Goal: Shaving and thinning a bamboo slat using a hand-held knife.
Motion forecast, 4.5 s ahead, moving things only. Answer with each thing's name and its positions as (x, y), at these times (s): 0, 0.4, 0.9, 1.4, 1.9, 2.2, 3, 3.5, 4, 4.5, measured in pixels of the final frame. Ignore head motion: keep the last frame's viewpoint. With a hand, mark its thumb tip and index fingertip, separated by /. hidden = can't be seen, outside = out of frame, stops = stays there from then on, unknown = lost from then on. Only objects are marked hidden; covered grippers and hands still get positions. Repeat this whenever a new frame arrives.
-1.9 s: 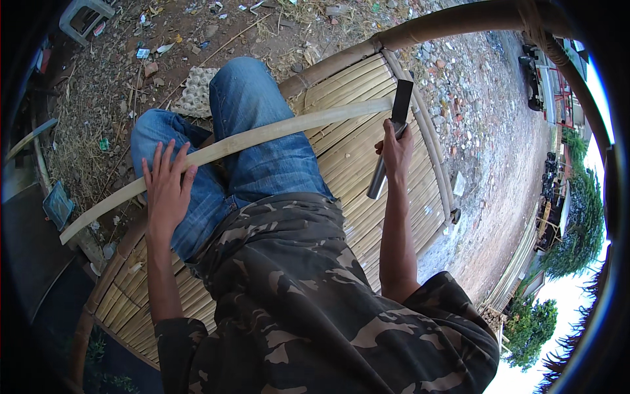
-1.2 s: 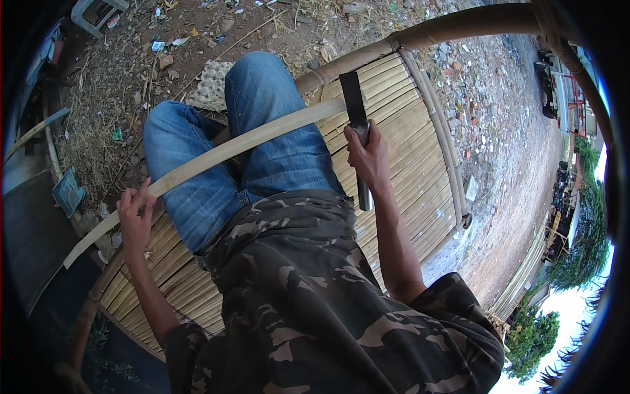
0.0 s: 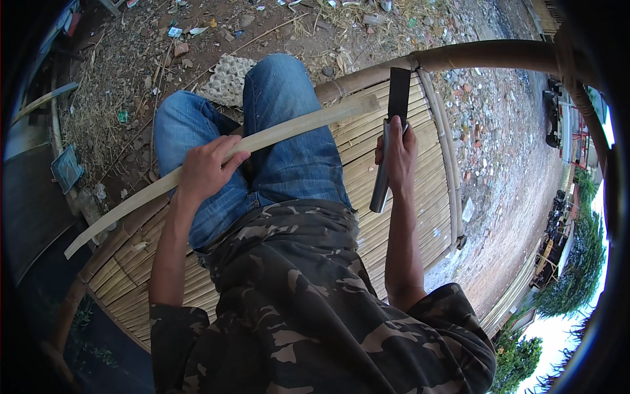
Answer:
long bamboo slat: (219, 157) (228, 152) (229, 150) (225, 150) (226, 149) (226, 148) (224, 148) (226, 149) (224, 150) (220, 154)
knife with metal handle: (392, 137) (387, 139) (412, 147) (380, 147) (368, 149) (369, 148) (396, 143) (352, 157) (364, 151) (395, 151)
left hand: (247, 153)/(238, 140) (271, 146)/(259, 135) (272, 145)/(261, 131) (270, 145)/(258, 133) (269, 148)/(257, 135) (272, 145)/(261, 132) stops
right hand: (397, 116)/(385, 129) (391, 116)/(381, 129) (406, 126)/(393, 137) (383, 125)/(376, 139) (375, 127)/(369, 140) (377, 125)/(371, 140) (398, 120)/(389, 133) (350, 135)/(352, 149) (365, 128)/(362, 145) (390, 135)/(389, 139)

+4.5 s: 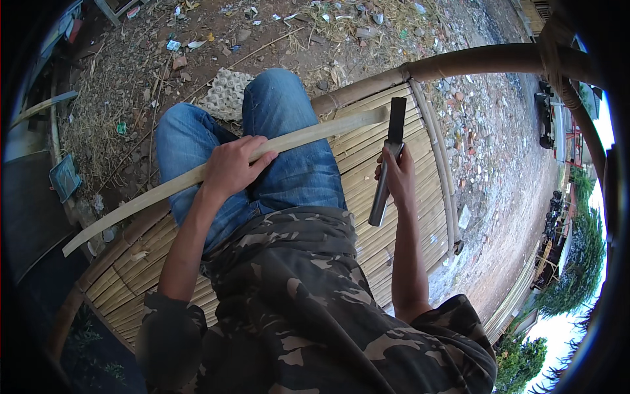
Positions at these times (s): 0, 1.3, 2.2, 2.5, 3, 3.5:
long bamboo slat: (222, 164) (237, 153) (240, 154) (249, 151) (247, 151) (236, 152)
knife with metal handle: (390, 160) (407, 155) (361, 160) (378, 155) (384, 156) (355, 163)
left hand: (273, 153)/(262, 141) (250, 155)/(236, 148) (274, 149)/(252, 148) (279, 151)/(253, 151) stops
right hand: (385, 145)/(384, 149) (413, 136)/(403, 147) (359, 140)/(358, 153) (371, 137)/(366, 150) (386, 136)/(378, 150) (369, 142)/(362, 156)

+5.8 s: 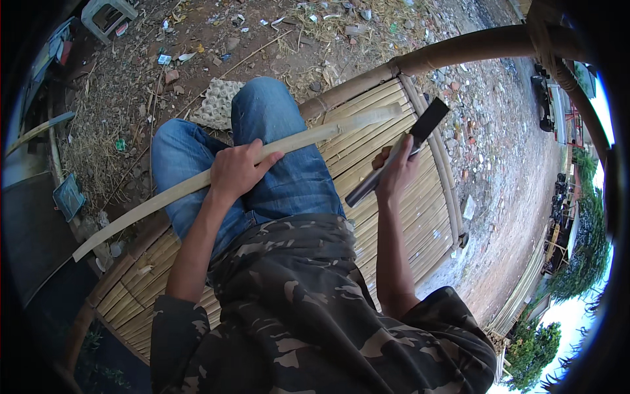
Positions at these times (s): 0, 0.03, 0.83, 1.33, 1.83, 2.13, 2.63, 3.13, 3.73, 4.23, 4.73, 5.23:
long bamboo slat: (234, 165) (234, 165) (236, 163) (232, 166) (234, 165) (234, 165) (231, 168) (233, 166) (227, 168) (231, 168) (228, 169) (218, 170)
knife with metal handle: (399, 154) (369, 159) (367, 157) (366, 154) (358, 156) (361, 162) (386, 152) (368, 158) (351, 163) (349, 165) (389, 158) (340, 172)
left hand: (280, 156)/(253, 161) (280, 156)/(253, 161) (280, 153)/(254, 158) (279, 150)/(254, 158) (270, 142)/(259, 154) (268, 141)/(260, 154) (266, 137)/(258, 154) stops
right hand: (395, 135)/(386, 148) (383, 138)/(376, 151) (372, 135)/(367, 149) (351, 139)/(351, 155) (360, 135)/(355, 150) (364, 143)/(359, 158) (369, 134)/(364, 148) (370, 137)/(365, 149) (354, 141)/(351, 155) (355, 145)/(351, 161) (379, 142)/(369, 155) (345, 149)/(343, 164)

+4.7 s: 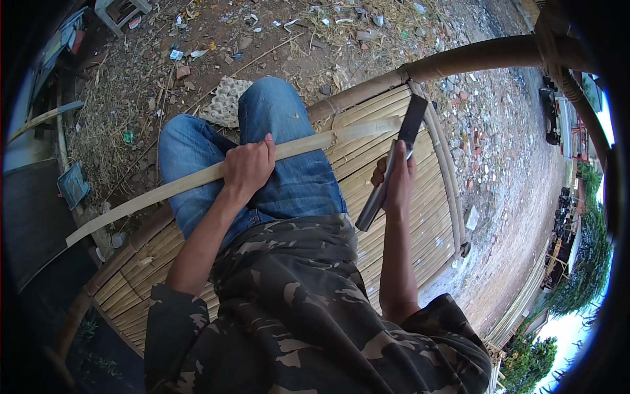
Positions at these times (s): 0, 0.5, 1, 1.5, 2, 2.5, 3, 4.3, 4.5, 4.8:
long bamboo slat: (232, 166) (223, 167) (235, 164) (233, 166) (223, 168) (236, 164) (251, 161) (245, 165) stops
knife with metal handle: (394, 163) (344, 174) (398, 162) (367, 167) (337, 175) (406, 159) (359, 177) (348, 178) (422, 171) (360, 179)
left hand: (271, 137)/(262, 160) (272, 135)/(263, 157) (273, 135)/(265, 157) (270, 136)/(262, 159) (274, 135)/(267, 159) (240, 145)/(231, 168) (257, 137)/(249, 161) (259, 140)/(252, 165) stops
right hand: (384, 146)/(374, 159) (350, 151)/(347, 167) (386, 143)/(377, 154) (372, 146)/(365, 161) (347, 151)/(344, 165) (412, 136)/(403, 146) (363, 156)/(358, 168) (352, 155)/(347, 167) (431, 152)/(418, 159) (373, 154)/(364, 166)

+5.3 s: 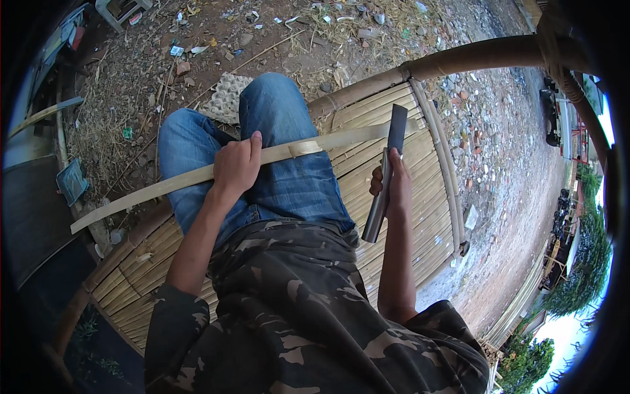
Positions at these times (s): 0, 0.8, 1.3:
long bamboo slat: (243, 162) (260, 156) (259, 156)
knife with metal handle: (388, 170) (435, 162) (438, 165)
right hand: (393, 150)/(383, 161) (451, 145)/(435, 150) (441, 148)/(425, 155)

